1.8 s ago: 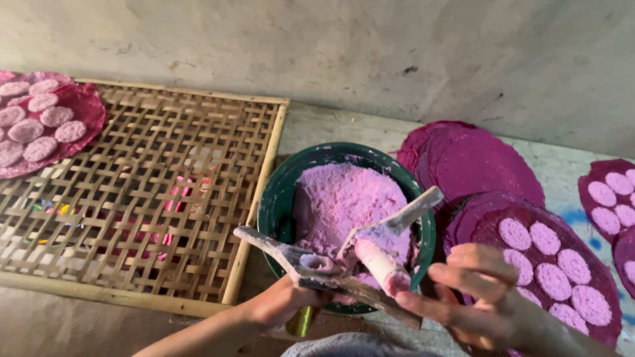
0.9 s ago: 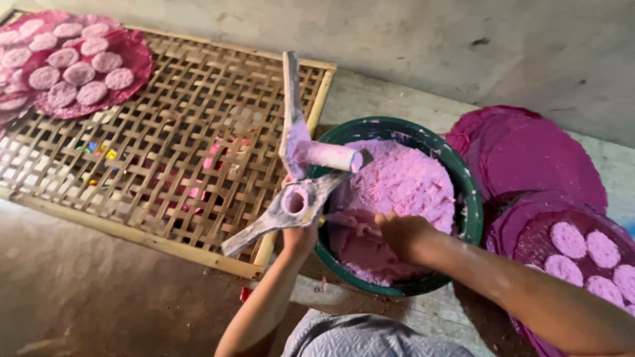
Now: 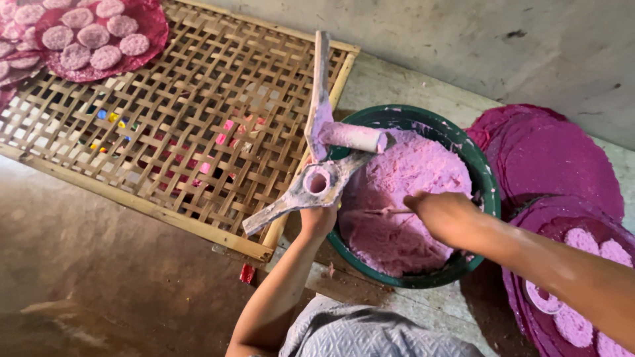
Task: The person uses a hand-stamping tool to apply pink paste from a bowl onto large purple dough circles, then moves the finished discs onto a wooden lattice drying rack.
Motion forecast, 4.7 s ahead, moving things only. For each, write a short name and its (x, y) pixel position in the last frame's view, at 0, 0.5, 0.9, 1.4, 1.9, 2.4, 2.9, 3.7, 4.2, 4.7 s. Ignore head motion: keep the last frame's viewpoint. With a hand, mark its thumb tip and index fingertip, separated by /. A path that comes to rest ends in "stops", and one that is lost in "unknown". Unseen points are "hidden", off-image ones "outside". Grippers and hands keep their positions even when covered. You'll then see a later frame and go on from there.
wooden hand press with brass nozzle: (317, 163) (318, 157) (361, 198) (350, 189) (365, 187) (337, 144) (332, 126) (591, 329) outside outside
small paste spatula: (382, 211) (402, 255) (457, 230) (391, 217) (394, 210) (382, 220) (389, 232) (366, 254) stops
left hand: (340, 181)/(325, 158) (338, 179)/(329, 159) (385, 218)/(378, 170) (380, 205)/(367, 182) (387, 206)/(376, 178) (353, 166)/(343, 136) (355, 143)/(343, 121) (560, 325)/(554, 305) outside (596, 210)/(614, 223)
right hand: (411, 210)/(413, 209) (443, 262)/(410, 249) (497, 240)/(474, 224) (471, 256)/(444, 225) (436, 233)/(420, 208) (414, 242)/(402, 224) (419, 251)/(408, 232) outside outside outside

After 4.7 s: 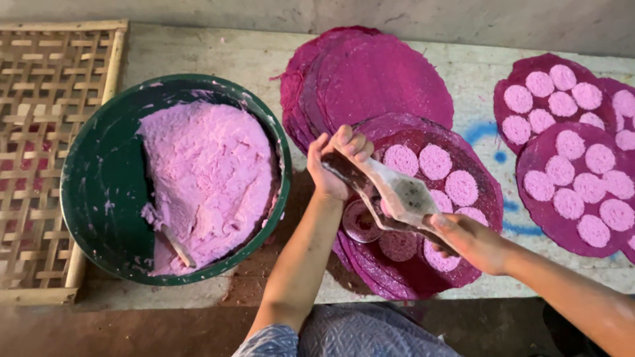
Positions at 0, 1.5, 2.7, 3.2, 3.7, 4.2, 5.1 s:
wooden hand press with brass nozzle: (399, 198) (475, 183) (328, 91) stops
white ring mold: (362, 221) (371, 221) (294, 277) (296, 274) stops
round purple mat with pink paste discs: (422, 203) (422, 203) (422, 203) (398, 213) (396, 213) (468, 222) (548, 230)
stack of round purple mats: (412, 208) (412, 208) (412, 208) (412, 208) (412, 208) (412, 208) (437, 221)
left hand: (320, 136)/(338, 144) (377, 246)/(372, 190) (317, 271)/(315, 246) (354, 205)/(354, 183) (348, 200)/(358, 183) (465, 202)/(487, 181) (379, 205)/(351, 185)
right hand: (435, 217)/(430, 244) (514, 234)/(450, 207) (332, 125)/(342, 110) (473, 214)/(477, 209) (484, 210)/(494, 212) (611, 245)/(618, 249) (513, 209)/(511, 196)

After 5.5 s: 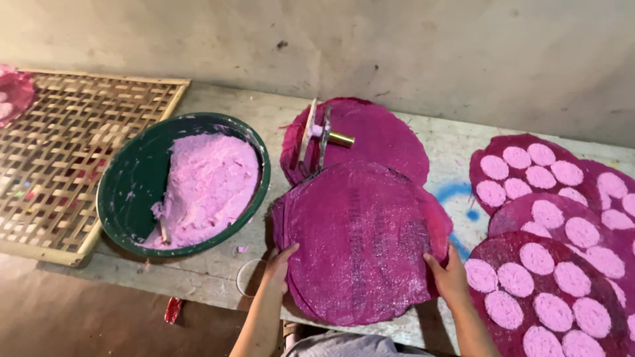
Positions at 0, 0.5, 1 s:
white ring mold: (254, 279) (254, 279) (254, 265)
stack of round purple mats: (359, 243) (341, 234) (341, 234)
left hand: (297, 245)/(295, 238) (250, 264)/(238, 247) (235, 263)/(231, 261)
right hand: (427, 255)/(442, 238) (364, 198)/(374, 182) (302, 137)/(337, 118)

